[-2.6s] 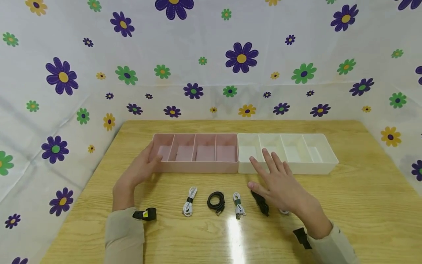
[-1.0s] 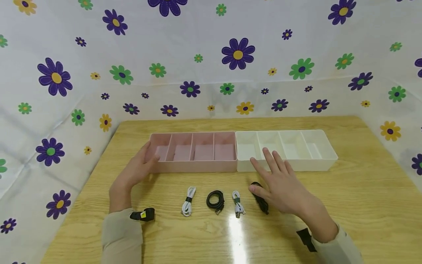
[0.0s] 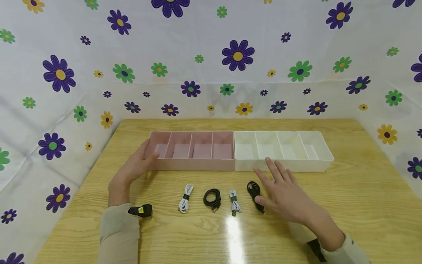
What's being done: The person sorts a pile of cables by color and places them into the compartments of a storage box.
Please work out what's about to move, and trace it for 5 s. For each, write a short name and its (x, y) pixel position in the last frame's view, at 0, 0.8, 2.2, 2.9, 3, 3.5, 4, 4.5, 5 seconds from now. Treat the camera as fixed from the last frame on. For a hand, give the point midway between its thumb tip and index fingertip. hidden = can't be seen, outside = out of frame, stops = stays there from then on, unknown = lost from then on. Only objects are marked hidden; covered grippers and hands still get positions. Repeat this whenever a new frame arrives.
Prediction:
white coiled cable with purple and dark ties: (268, 193) (268, 193) (268, 193) (273, 181) (275, 180) (282, 176) (283, 171) (281, 167) (277, 165)
right hand: (246, 179) (249, 181) (259, 193) (263, 191) (264, 191) (267, 189) (268, 185) (268, 181) (266, 176)

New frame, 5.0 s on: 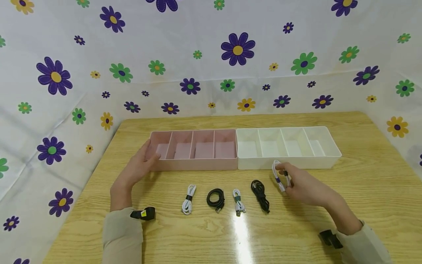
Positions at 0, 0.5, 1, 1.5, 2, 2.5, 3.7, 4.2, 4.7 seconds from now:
white coiled cable with purple and dark ties: (280, 176) (281, 174) (285, 169) (286, 163) (284, 164) (277, 165) (261, 164) (255, 162) (250, 158)
right hand: (270, 174) (268, 172) (274, 165) (275, 156) (274, 156) (268, 156) (254, 153) (247, 150) (243, 147)

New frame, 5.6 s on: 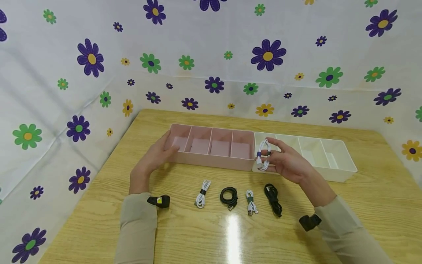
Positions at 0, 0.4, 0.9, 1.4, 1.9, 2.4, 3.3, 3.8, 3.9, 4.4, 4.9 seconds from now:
white coiled cable with purple and dark ties: (263, 155) (259, 150) (250, 144) (244, 142) (242, 140) (237, 141) (238, 140) (239, 140) (239, 140) (239, 139) (244, 139)
right hand: (256, 146) (252, 142) (244, 137) (239, 135) (235, 131) (231, 131) (235, 128) (235, 129) (235, 129) (237, 129) (240, 129)

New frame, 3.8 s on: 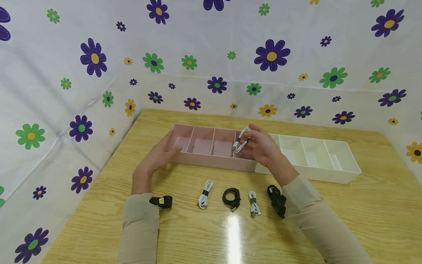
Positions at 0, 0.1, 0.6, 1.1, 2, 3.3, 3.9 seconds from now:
white coiled cable with purple and dark ties: (241, 140) (241, 140) (242, 139) (247, 140) (241, 143) (240, 146) (240, 148)
right hand: (238, 129) (238, 130) (240, 129) (243, 129) (233, 133) (228, 136) (228, 138)

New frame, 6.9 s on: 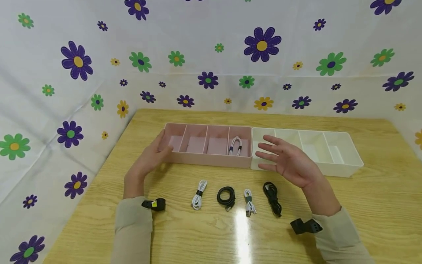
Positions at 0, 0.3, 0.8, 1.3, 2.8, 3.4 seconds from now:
right hand: (257, 139) (257, 140) (255, 144) (248, 152) (236, 178) (232, 187)

